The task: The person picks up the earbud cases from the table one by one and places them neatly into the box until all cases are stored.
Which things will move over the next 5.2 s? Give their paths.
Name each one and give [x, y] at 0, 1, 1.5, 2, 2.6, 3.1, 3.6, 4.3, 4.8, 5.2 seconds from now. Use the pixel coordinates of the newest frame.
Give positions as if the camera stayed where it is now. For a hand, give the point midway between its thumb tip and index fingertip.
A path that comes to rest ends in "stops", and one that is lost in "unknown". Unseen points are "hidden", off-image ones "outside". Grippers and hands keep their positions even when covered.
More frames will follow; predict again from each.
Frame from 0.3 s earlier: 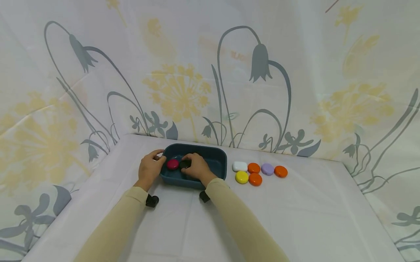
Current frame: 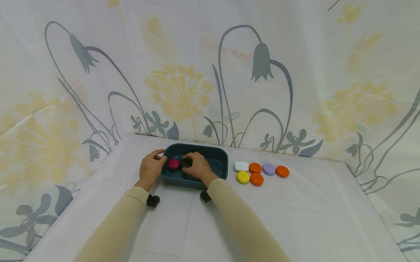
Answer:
black round earbud case: [186, 163] [187, 158] [191, 158] [196, 159] [204, 157] [208, 157] [213, 156] [224, 156] [233, 156] [242, 159]
right hand: [185, 163] [186, 157] [190, 158] [195, 159] [203, 157] [208, 157] [212, 156] [224, 155] [233, 156] [242, 158]

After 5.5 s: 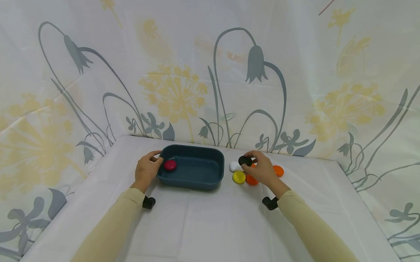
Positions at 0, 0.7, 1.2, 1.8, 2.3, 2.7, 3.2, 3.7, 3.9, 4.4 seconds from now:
black round earbud case: [245, 162] [257, 168] [263, 171] [266, 175] stops
right hand: [245, 160] [257, 167] [263, 171] [265, 175] stops

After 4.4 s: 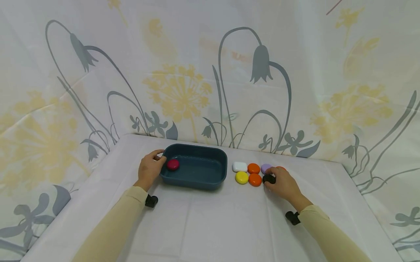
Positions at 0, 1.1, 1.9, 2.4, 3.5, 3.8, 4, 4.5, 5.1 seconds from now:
right hand: [267, 178] [259, 168] [243, 162] [231, 159] [200, 160] [194, 161] [191, 161] [182, 162] [173, 159]

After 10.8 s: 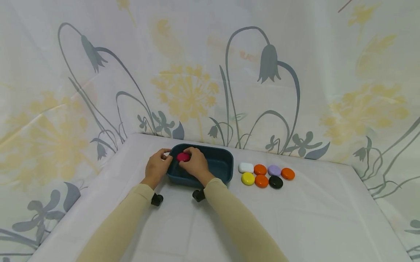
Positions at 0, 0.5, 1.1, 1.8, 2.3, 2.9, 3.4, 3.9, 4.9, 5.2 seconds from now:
magenta round earbud case: [184, 157] [188, 156] [193, 155] [201, 156] [208, 156] [216, 156] [228, 157] [240, 160] [269, 167] [276, 170]
right hand: [184, 156] [190, 156] [194, 155] [202, 157] [210, 156] [218, 157] [230, 157] [241, 160] [269, 168] [277, 169]

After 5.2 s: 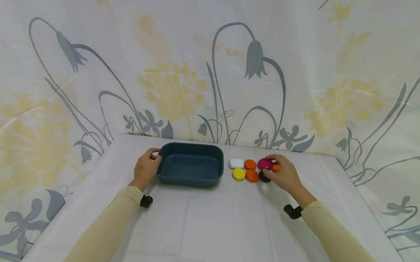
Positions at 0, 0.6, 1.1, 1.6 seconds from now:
magenta round earbud case: [265, 164] [278, 170] [280, 174] [279, 175]
right hand: [266, 163] [279, 169] [280, 173] [279, 174]

